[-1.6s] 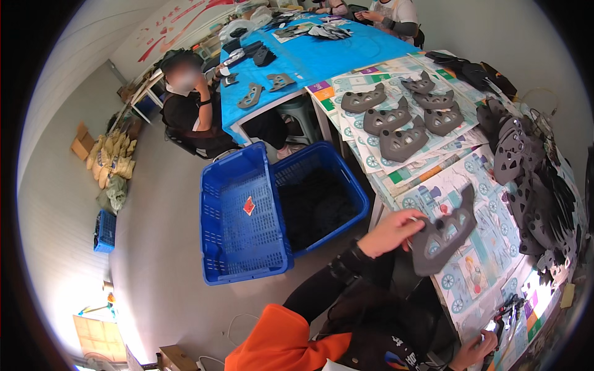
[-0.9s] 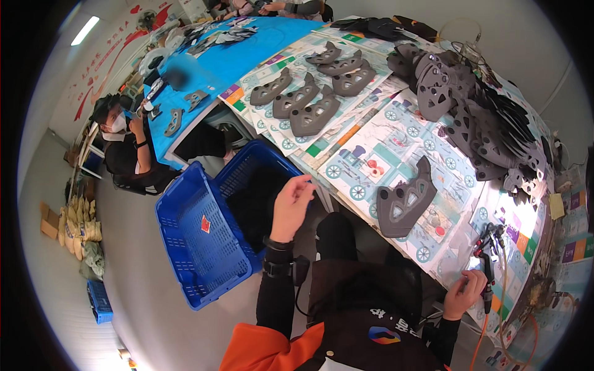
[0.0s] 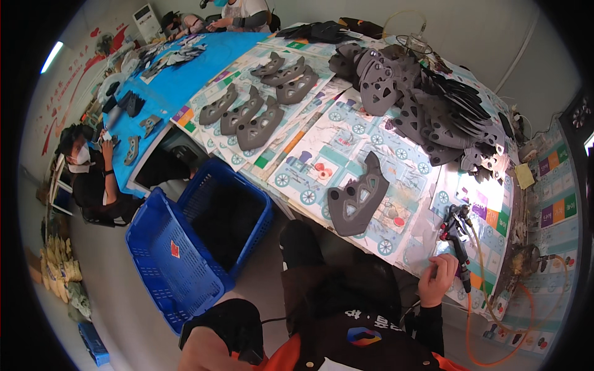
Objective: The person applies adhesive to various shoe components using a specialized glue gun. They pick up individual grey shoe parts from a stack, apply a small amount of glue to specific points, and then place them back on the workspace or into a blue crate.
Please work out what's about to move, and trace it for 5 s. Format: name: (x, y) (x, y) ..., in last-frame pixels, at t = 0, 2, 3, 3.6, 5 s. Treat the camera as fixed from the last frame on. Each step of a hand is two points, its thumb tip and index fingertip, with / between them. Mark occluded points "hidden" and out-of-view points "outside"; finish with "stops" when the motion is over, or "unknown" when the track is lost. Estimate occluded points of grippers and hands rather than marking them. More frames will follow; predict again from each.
printed sheet bearing six shoe parts: (260, 104) (260, 104) (255, 102) (224, 89) (203, 82)
train-print poster sheet: hidden hidden hidden (261, 117) (242, 112)
right hand: (435, 266)/(434, 261) (383, 348)/(443, 325) (428, 261)/(433, 248) (428, 259)/(430, 249) (424, 263)/(426, 255)

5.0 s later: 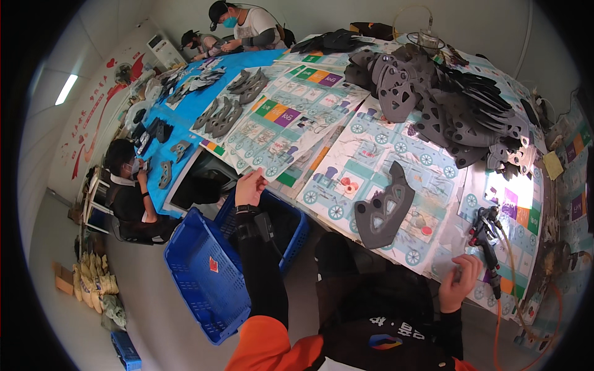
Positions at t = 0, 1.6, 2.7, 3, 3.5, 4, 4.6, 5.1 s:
grey shoe part with cutouts: (388, 210) (260, 138) (259, 141) (259, 141) (259, 141) (259, 141) hidden hidden
train-print poster sheet: (276, 130) (288, 147) stops
grey shoe part with cutouts: (396, 93) (396, 93) (391, 92) (438, 174) (427, 214) (419, 211) (412, 208) (412, 207)
black and red glue gun: (486, 237) (486, 237) (486, 237) (486, 237) (488, 228) (467, 231) (443, 241) (442, 242)
left hand: (259, 167)/(262, 171) (237, 148)/(234, 146) (371, 102)/(362, 107) (380, 179)/(376, 180) (398, 205)/(386, 191) (399, 216)/(395, 208) stops
right hand: (456, 270)/(457, 262) (456, 271)/(456, 264) (449, 280)/(452, 273) (490, 267)/(502, 244) (489, 249)/(494, 223) (463, 250)/(458, 242) (444, 259)/(441, 249) (445, 258)/(440, 248)

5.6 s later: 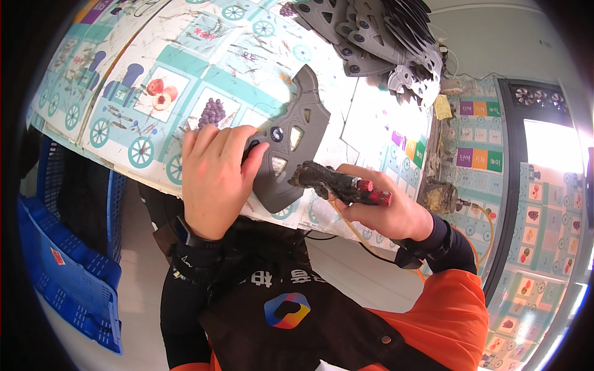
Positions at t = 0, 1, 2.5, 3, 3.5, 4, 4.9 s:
black and red glue gun: (338, 184) (356, 161) (363, 127) (357, 127) (360, 141) (356, 142) (347, 167)
right hand: (344, 210)/(333, 192) (353, 189)/(348, 158) (363, 157)/(353, 141) (354, 157)/(345, 141) (356, 169)/(350, 156) (348, 168)/(343, 156) (348, 198)/(339, 164)

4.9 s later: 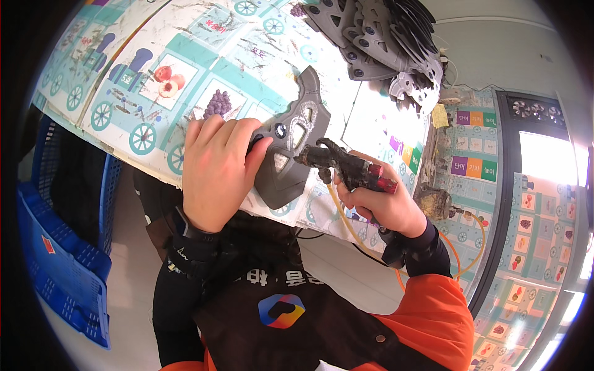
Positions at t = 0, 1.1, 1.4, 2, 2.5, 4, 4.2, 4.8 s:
grey shoe part with cutouts: (293, 140) (292, 142) (293, 145) (314, 155) hidden hidden hidden hidden
grey shoe part with cutouts: hidden hidden hidden outside outside (255, 61) (282, 144) (296, 145)
black and red glue gun: (347, 167) (332, 177) (335, 191) (381, 156) (363, 162) (374, 177) (363, 170) (360, 199)
left hand: (264, 140)/(257, 126) (265, 141)/(258, 126) (265, 141)/(259, 127) (236, 121)/(234, 102) unknown
right hand: (347, 198)/(339, 165) (338, 207)/(323, 174) (340, 220)/(325, 198) (375, 172)/(384, 154) (359, 184)/(376, 159) (368, 207)/(389, 189) (362, 195)/(378, 170) (370, 228)/(347, 207)

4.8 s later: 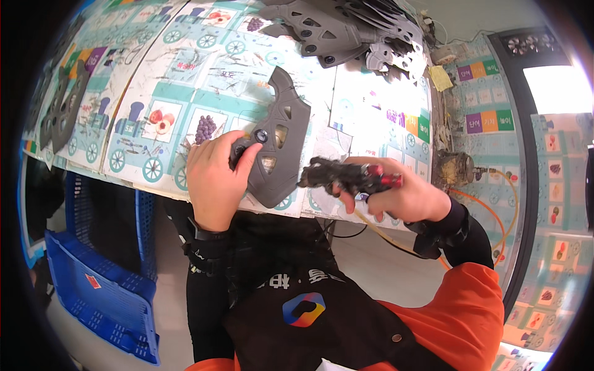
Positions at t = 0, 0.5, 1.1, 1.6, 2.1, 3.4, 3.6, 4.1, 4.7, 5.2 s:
black and red glue gun: (347, 177) (324, 177) (320, 181) (326, 170) (340, 159) (344, 126) (344, 122) (335, 110) (333, 121) (338, 131)
right hand: (369, 205)/(341, 188) (334, 204)/(323, 188) (333, 205)/(319, 188) (338, 198)/(326, 180) (347, 190)/(334, 155) (353, 157)/(340, 141) (352, 154)/(339, 138) (340, 139)/(330, 127) (337, 149)/(329, 136) (342, 159)/(333, 141)

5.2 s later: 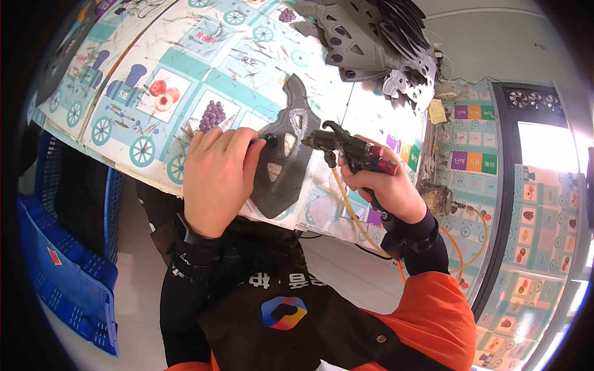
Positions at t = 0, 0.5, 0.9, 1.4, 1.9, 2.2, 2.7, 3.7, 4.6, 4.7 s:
grey shoe part with cutouts: (286, 148) (285, 150) (284, 150) (284, 150) (283, 150) (285, 154) (284, 151) (100, 58) stops
black and red glue gun: (351, 150) (344, 147) (337, 158) (337, 175) (325, 173) (326, 186) (350, 195) (368, 185) stops
left hand: (259, 145)/(252, 140) (256, 143)/(252, 137) (256, 142)/(251, 138) (257, 142)/(251, 138) (254, 141)/(251, 137) (257, 141)/(252, 140) (262, 145)/(259, 136) (106, 24)/(97, 16) outside outside
right hand: (349, 179)/(341, 159) (342, 181)/(335, 145) (337, 191)/(330, 152) (341, 208)/(332, 169) (331, 207)/(318, 167) (332, 218)/(317, 185) (353, 224)/(342, 186) (352, 218)/(365, 202) (348, 223)/(357, 214) (347, 222)/(356, 213)

